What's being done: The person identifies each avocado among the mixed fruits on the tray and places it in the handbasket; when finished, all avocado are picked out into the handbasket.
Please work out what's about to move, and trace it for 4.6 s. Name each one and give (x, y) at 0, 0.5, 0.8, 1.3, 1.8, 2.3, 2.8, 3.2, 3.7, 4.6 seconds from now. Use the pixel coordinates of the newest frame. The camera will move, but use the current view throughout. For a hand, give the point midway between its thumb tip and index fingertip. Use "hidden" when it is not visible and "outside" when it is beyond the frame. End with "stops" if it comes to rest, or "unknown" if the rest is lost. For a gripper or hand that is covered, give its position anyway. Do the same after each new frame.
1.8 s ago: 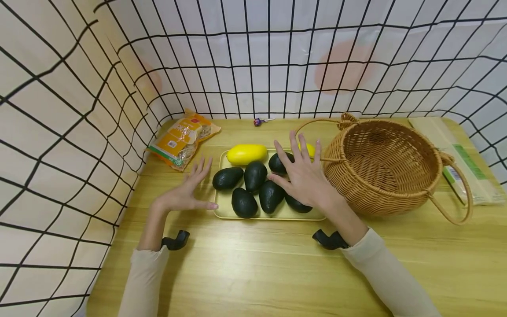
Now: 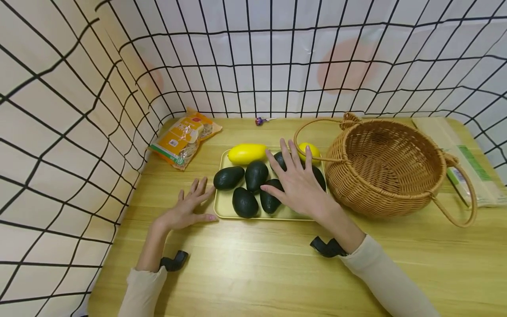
dark green avocado: (270, 197) (270, 197) (270, 197) (270, 197) (270, 197) (272, 197) (272, 199) (272, 199) (277, 185) (382, 150)

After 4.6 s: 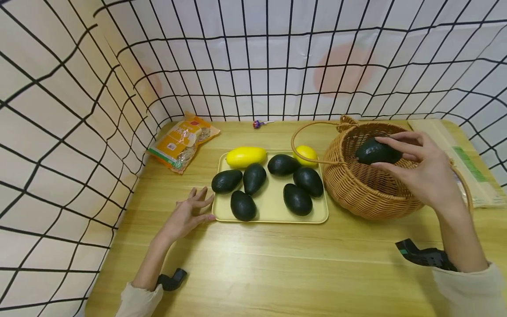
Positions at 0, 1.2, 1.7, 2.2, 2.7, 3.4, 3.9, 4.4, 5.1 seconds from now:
dark green avocado: (378, 151) hidden (368, 180) stops
dark green avocado: (227, 181) (227, 181) (227, 181) (227, 181) (226, 182) (225, 182) (231, 173) (321, 154) (392, 156)
right hand: (378, 154) (324, 147) (255, 168) (228, 175) (221, 183) (222, 185) (227, 175) (318, 156) (389, 153)

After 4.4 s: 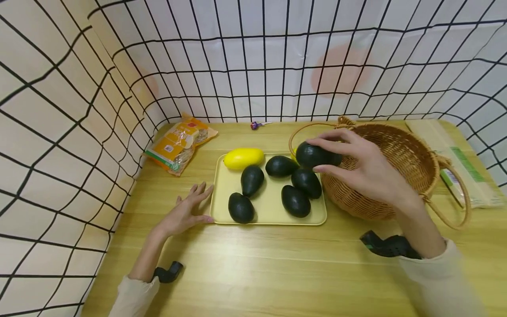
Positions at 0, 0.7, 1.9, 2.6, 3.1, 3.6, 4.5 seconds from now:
dark green avocado: (318, 156) (390, 156) (356, 165) stops
right hand: (315, 157) (386, 154) (378, 148) (293, 173) (241, 209) (236, 215) (238, 215)

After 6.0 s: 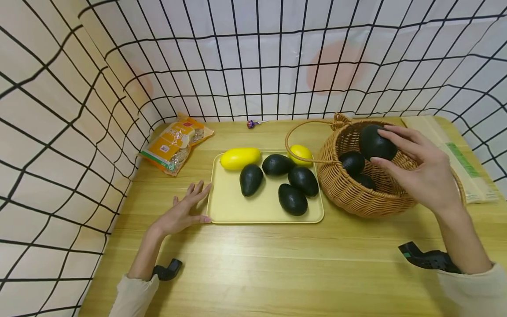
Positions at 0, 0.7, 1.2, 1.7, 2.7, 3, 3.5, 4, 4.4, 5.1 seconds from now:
dark green avocado: (378, 144) (383, 179) stops
dark green avocado: (292, 200) (292, 200) (292, 200) (292, 200) (293, 199) (292, 200) (290, 203) (302, 190) (356, 155) (381, 153)
right hand: (378, 150) (378, 146) (307, 172) (289, 196) (290, 207) (290, 208) (291, 211) (304, 199) (363, 164) (383, 156)

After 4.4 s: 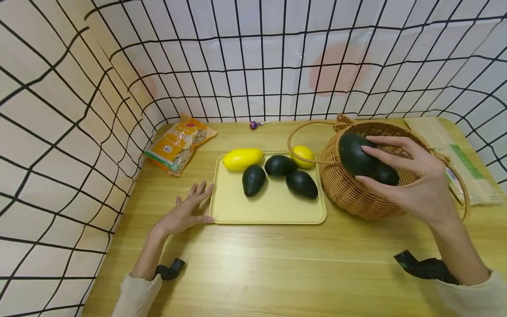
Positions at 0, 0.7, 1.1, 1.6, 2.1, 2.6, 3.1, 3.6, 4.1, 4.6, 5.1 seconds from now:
dark green avocado: (359, 156) (387, 154) (383, 167) (378, 172) stops
dark green avocado: (253, 180) (253, 180) (253, 180) (253, 180) (253, 180) (253, 180) (253, 180) (254, 181) (251, 182) (250, 183) (269, 167)
right hand: (366, 165) (386, 157) (382, 160) (361, 152) (286, 172) (260, 177) (253, 184) (253, 188) (252, 189) (250, 190) (267, 176)

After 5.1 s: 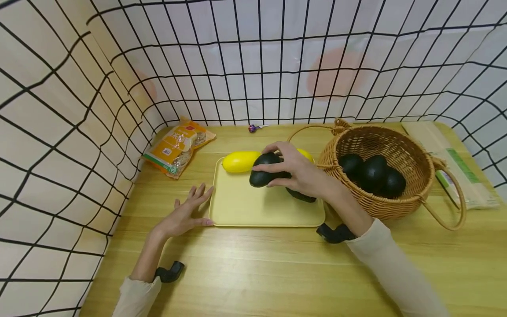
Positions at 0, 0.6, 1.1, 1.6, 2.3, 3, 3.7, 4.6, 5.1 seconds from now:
dark green avocado: (267, 170) (362, 144) (364, 146) (361, 153) stops
dark green avocado: (301, 189) (301, 189) (301, 189) (301, 189) (301, 189) (301, 189) (298, 186) (292, 189) (326, 168)
right hand: (265, 179) (361, 148) (371, 148) (368, 147) (320, 167) (288, 191) (292, 188) (286, 191) (322, 171)

